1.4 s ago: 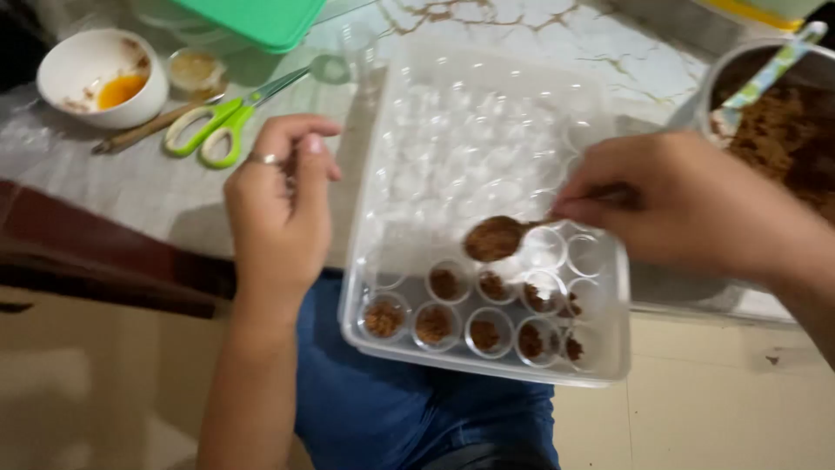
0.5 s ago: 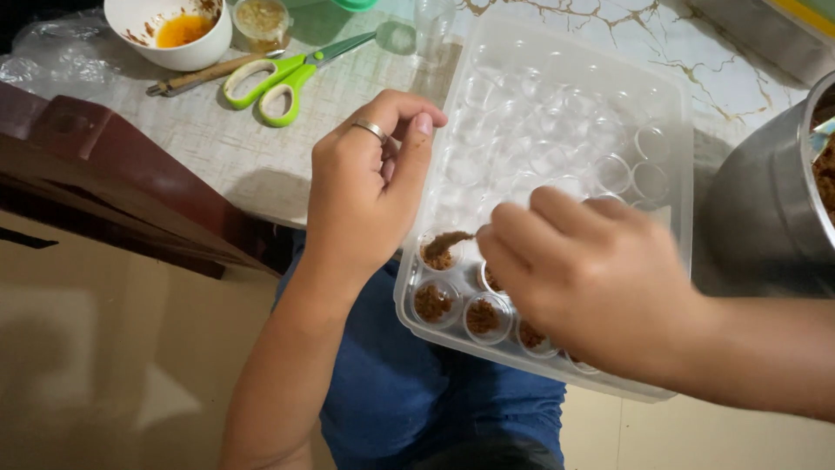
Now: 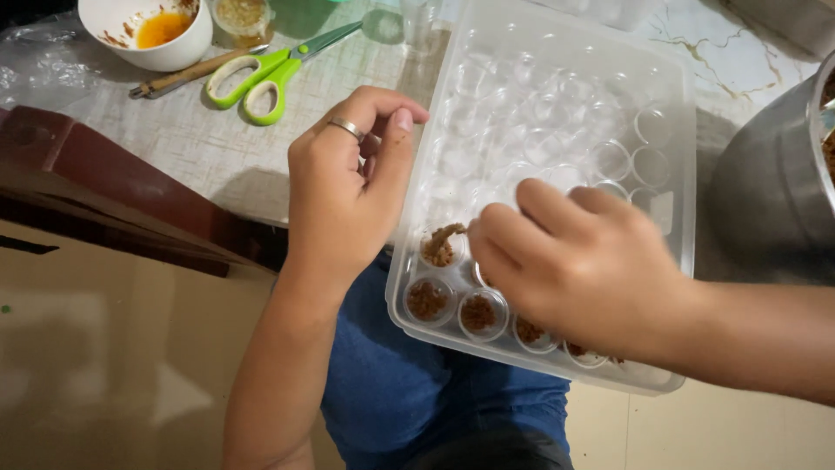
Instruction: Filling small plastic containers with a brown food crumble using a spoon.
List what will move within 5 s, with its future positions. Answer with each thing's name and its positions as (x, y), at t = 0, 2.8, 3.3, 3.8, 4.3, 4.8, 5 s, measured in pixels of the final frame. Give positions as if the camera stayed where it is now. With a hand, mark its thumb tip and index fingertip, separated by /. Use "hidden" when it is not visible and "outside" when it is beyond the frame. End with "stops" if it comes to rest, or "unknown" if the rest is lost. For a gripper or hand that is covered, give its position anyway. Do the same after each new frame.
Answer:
small clear plastic cup: (438, 251) hidden hidden (380, 220) (256, 235) (273, 234) (263, 249)
left hand: (408, 113)/(416, 119) (388, 244)/(399, 245) (400, 219)/(402, 224) (330, 178)/(322, 156) (224, 218)/(208, 207) (141, 248)/(127, 196) (180, 290)/(152, 227)

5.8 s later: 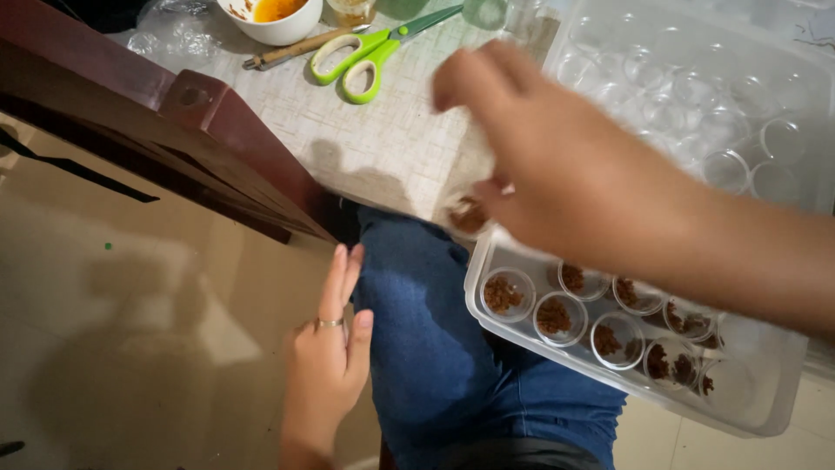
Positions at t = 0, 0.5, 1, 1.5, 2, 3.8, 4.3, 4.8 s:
small clear plastic cup: (468, 214) (536, 234) (524, 265) stops
left hand: (364, 306)/(333, 247) (285, 344)/(262, 311) (304, 352)/(266, 326) (464, 318)/(474, 296) (529, 271)/(505, 248) unknown
right hand: (470, 200)/(444, 107) (558, 209)/(547, 126) (562, 253)/(508, 188) (593, 233)/(613, 206) outside outside outside outside

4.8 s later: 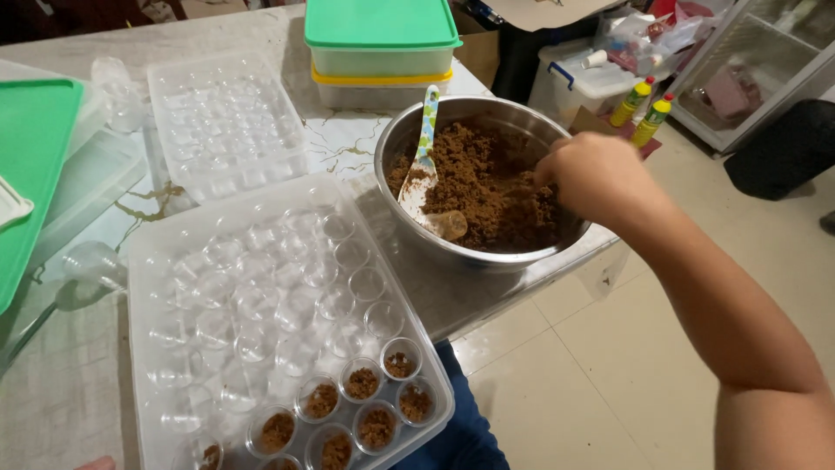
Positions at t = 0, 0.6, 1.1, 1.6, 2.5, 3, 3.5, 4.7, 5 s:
small translucent brown spoon: (532, 181) (550, 177) (529, 185) (459, 249) (238, 383) (403, 202) hidden (516, 198) (460, 247)
right hand: (571, 184)/(546, 179) (573, 178)/(564, 171) (563, 194)/(554, 183) (494, 237)/(483, 227) (281, 362)/(273, 356) (461, 233)/(454, 217) (544, 219)/(531, 205) (547, 199)/(540, 190) (497, 238)/(487, 228)

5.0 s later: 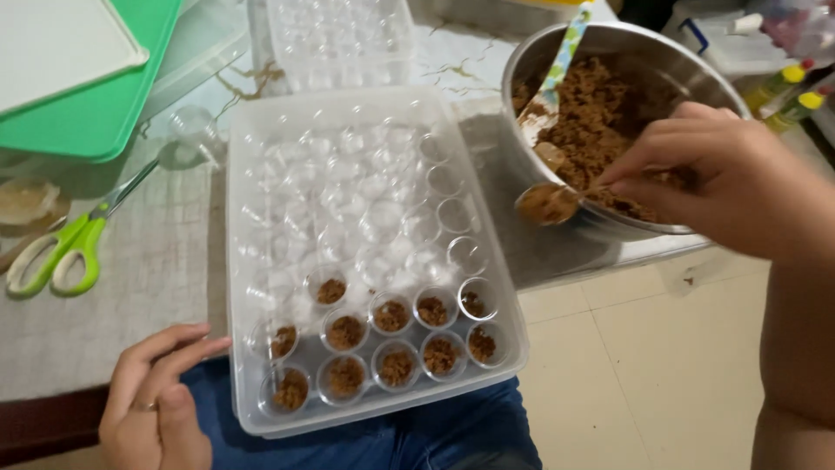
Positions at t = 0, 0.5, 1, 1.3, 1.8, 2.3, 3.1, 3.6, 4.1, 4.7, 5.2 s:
small translucent brown spoon: (578, 196) (474, 243) (660, 152) (649, 174) (683, 161) (615, 180) (449, 241) (578, 192) (677, 155) (469, 229) (398, 255)
left hand: (168, 378)/(209, 342) (174, 374)/(217, 341) (173, 379)/(203, 348) (184, 364)/(202, 344) (192, 362)/(220, 340) (179, 363)/(217, 336) (186, 369)/(224, 338) stops
right hand: (630, 194)/(619, 181) (525, 245)/(527, 237) (700, 150)/(697, 143) (673, 175)/(668, 161) (709, 168)/(704, 155) (657, 182)/(652, 170) (503, 263)/(486, 242) (686, 161)/(677, 161) (710, 161)/(702, 149) (509, 233)/(495, 220) (446, 270)/(435, 257)

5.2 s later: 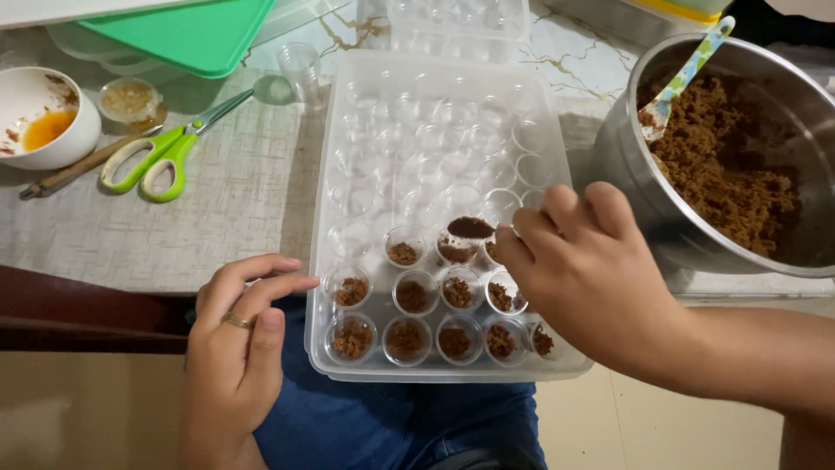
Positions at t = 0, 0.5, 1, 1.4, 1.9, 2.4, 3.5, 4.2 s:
small translucent brown spoon: (487, 230) (689, 173) (768, 213) (784, 198) (777, 174) (780, 177) (394, 205) (353, 229)
left hand: (277, 299)/(306, 280) (266, 305)/(296, 281) (251, 292)/(270, 278) (250, 291)/(273, 277) (254, 286)/(282, 276) (263, 289)/(290, 275) (287, 300)/(310, 280) (337, 322)/(330, 290)
right hand: (534, 254)/(526, 239) (728, 191)/(725, 178) (740, 225)/(724, 212) (810, 206)/(801, 195) (821, 187)/(801, 180) (824, 192)/(806, 185) (433, 203)/(424, 196) (400, 239)/(401, 231)

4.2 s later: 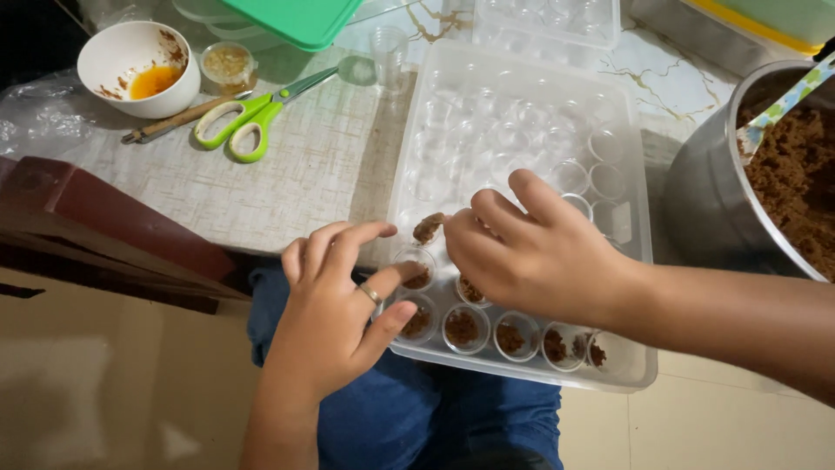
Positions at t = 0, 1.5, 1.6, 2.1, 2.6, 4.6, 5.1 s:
small translucent brown spoon: (438, 221) (822, 247) outside (758, 216) (748, 216) (832, 238) outside
left hand: (414, 307)/(406, 275) (261, 241)/(277, 240) (260, 240)/(276, 237) (290, 256)/(329, 234) (304, 251)/(346, 244) unknown
right hand: (482, 237)/(486, 230) outside outside (795, 241)/(789, 231) (771, 233)/(764, 225) outside outside

